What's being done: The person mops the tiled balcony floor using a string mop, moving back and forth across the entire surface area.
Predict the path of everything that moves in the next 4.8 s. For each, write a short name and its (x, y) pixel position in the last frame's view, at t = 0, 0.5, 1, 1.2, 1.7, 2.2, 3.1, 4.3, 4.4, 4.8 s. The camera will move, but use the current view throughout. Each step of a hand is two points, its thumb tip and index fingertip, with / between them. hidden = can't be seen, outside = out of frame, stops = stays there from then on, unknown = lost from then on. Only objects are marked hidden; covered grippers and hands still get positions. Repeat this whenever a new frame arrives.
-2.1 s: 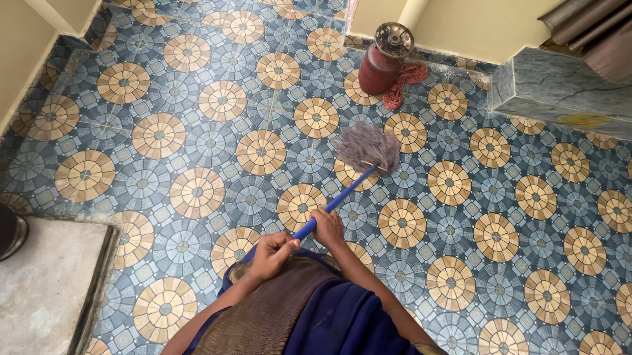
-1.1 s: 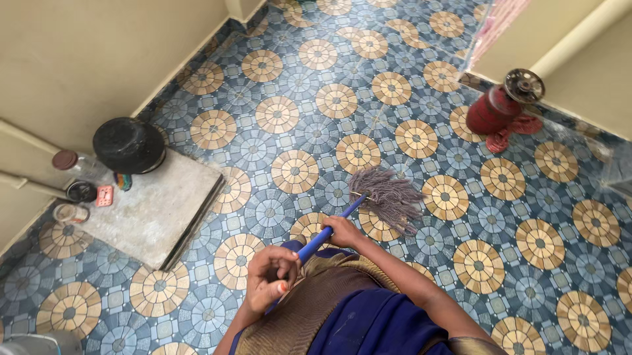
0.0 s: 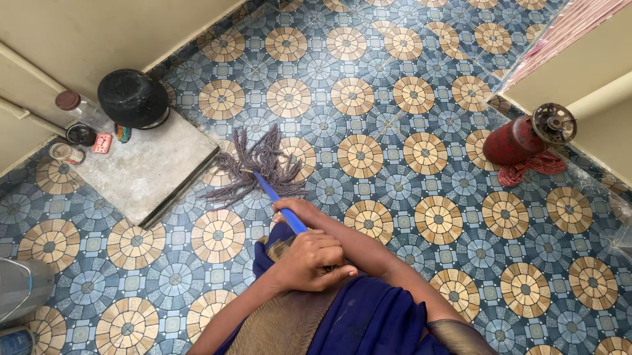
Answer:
string mop with blue handle: (271, 193) (355, 183) (411, 259) (412, 282) (354, 249) (239, 182) (296, 224) (325, 127) (319, 124) (265, 134)
left hand: (353, 278)/(329, 269) (340, 274)/(322, 272) (356, 277)/(339, 275) (352, 280)/(335, 279) (249, 311)/(261, 305) (159, 283)/(178, 270) (201, 267)/(192, 265) (286, 181)/(291, 189) (292, 183)/(295, 188) (330, 203)/(324, 195)
right hand: (278, 218)/(276, 212) (327, 214)/(332, 207) (371, 267)/(374, 259) (364, 286)/(367, 277) (318, 272)/(312, 273) (227, 221)/(222, 211) (270, 245)/(275, 234) (301, 169)/(299, 164) (299, 168)/(295, 162) (273, 178)/(271, 172)

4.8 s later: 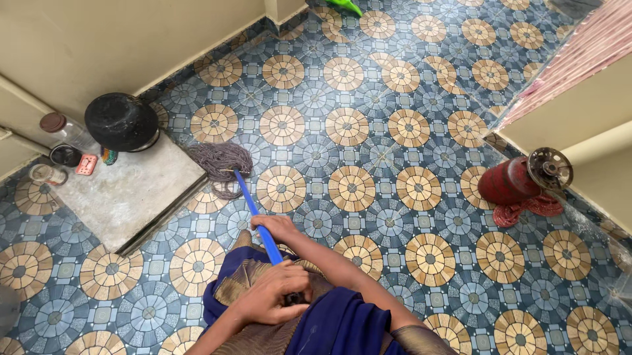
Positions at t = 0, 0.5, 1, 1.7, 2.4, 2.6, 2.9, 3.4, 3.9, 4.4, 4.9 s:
string mop with blue handle: (248, 199) (310, 184) (384, 209) (342, 162) (282, 82) (287, 76) (298, 73) (341, 56) (371, 110) (323, 155) (302, 72)
left hand: (307, 310)/(302, 298) (319, 318)/(322, 304) (331, 250)/(336, 254) (232, 154)/(276, 169) (315, 67)/(328, 95) (288, 26)/(318, 65) (317, 66)/(319, 83) (339, 91)/(330, 97) (316, 84)/(302, 101) (303, 66)/(288, 92) outside/(229, 10)
right hand: (258, 236)/(256, 229) (307, 218)/(302, 215) (356, 228)/(359, 223) (314, 189)/(309, 182) (282, 134)/(278, 128) (289, 144)/(280, 138) (288, 133)/(284, 126) (323, 100)/(330, 94) (340, 138)/(350, 131) (300, 156)/(310, 155) (276, 111)/(276, 108)

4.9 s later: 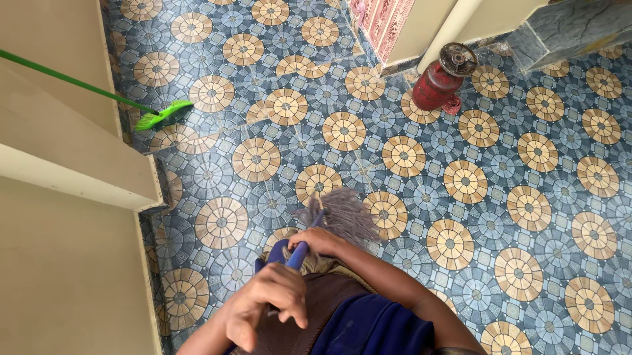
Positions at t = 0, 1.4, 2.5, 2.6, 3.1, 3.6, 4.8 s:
string mop with blue handle: (316, 223) (422, 186) (334, 158) (309, 152) (245, 173) (292, 152) (416, 211)
left hand: (247, 338)/(297, 325) (428, 278)/(421, 275) (369, 231)/(373, 223) (362, 226)/(362, 205) (330, 225)/(316, 213) (324, 221)/(313, 215) (365, 190)/(366, 191)
right hand: (297, 251)/(292, 249) (393, 219)/(394, 211) (331, 203)/(328, 185) (312, 200)/(309, 184) (270, 211)/(267, 192) (292, 185)/(290, 178) (376, 213)/(386, 204)

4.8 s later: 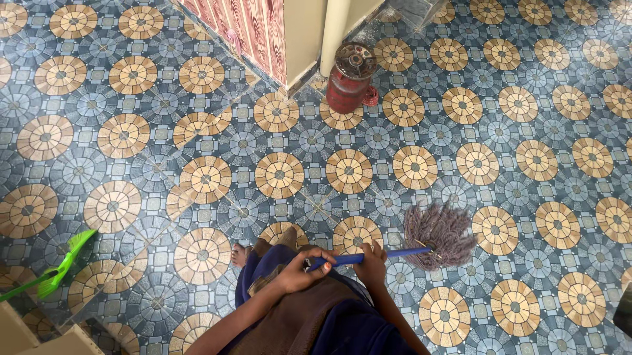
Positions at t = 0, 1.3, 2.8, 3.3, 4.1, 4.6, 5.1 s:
string mop with blue handle: (395, 253) (267, 156) (295, 165) (263, 176) (370, 176) (375, 211) (257, 161)
left hand: (331, 267)/(333, 265) (330, 201)/(325, 191) (299, 232)/(293, 230) (312, 234)/(300, 233) (331, 219)/(329, 215) (322, 214)/(320, 212) (256, 206)/(244, 207)
right hand: (355, 260)/(360, 247) (287, 190)/(281, 184) (287, 199)/(286, 191) (273, 212)/(271, 203) (343, 198)/(345, 191) (346, 213)/(351, 211) (264, 195)/(263, 187)

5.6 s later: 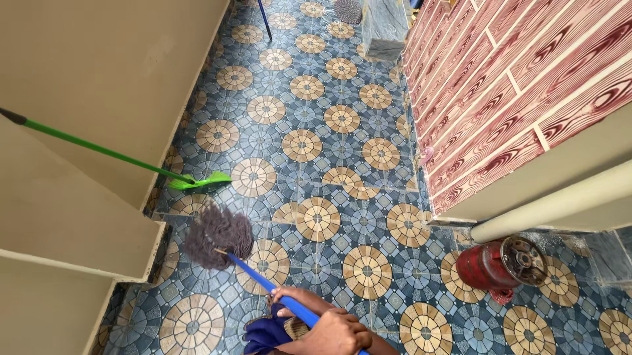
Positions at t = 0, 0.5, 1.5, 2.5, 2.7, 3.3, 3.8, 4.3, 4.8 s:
string mop with blue handle: (259, 278) (264, 216) (377, 144) (345, 128) (303, 116) (227, 148) (245, 128) (321, 122) (361, 165)
left hand: (359, 353)/(356, 342) (371, 257)/(374, 245) (360, 163)/(356, 162) (331, 147)/(329, 145) (316, 138)/(308, 136) (299, 156)/(290, 152) (304, 149)/(296, 148) (325, 161)/(324, 156) (321, 170)/(318, 170)
right hand: (280, 316)/(275, 295) (292, 250)/(288, 239) (362, 174)/(363, 167) (333, 159)/(332, 156) (299, 152)/(300, 147) (250, 177)/(243, 170) (261, 154)/(259, 157) (317, 161)/(317, 153) (337, 192)/(338, 185)

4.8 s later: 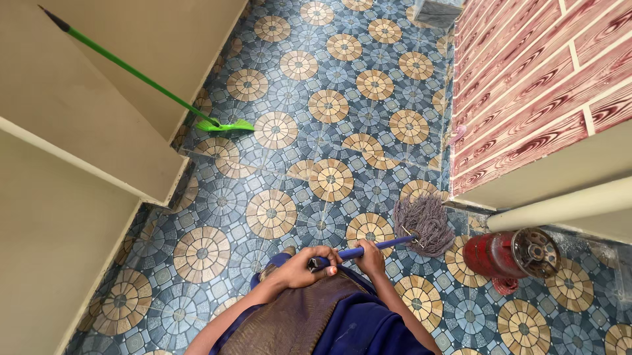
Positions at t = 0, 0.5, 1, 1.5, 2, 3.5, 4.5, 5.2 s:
string mop with blue handle: (389, 244) (309, 240) (227, 245) (303, 201) (391, 195) (233, 80) (245, 69) (312, 119)
left hand: (337, 273)/(334, 269) (280, 329)/(267, 329) (289, 339)/(279, 328) (341, 297)/(329, 288) (367, 262)/(374, 255) (241, 100)/(236, 103) (232, 103)/(226, 98) (251, 137)/(252, 132)
right hand: (354, 252)/(356, 243) (290, 269)/(288, 256) (242, 278)/(241, 263) (299, 231)/(303, 220) (372, 217)/(376, 212) (244, 133)/(239, 127) (246, 118)/(242, 108) (293, 151)/(296, 142)

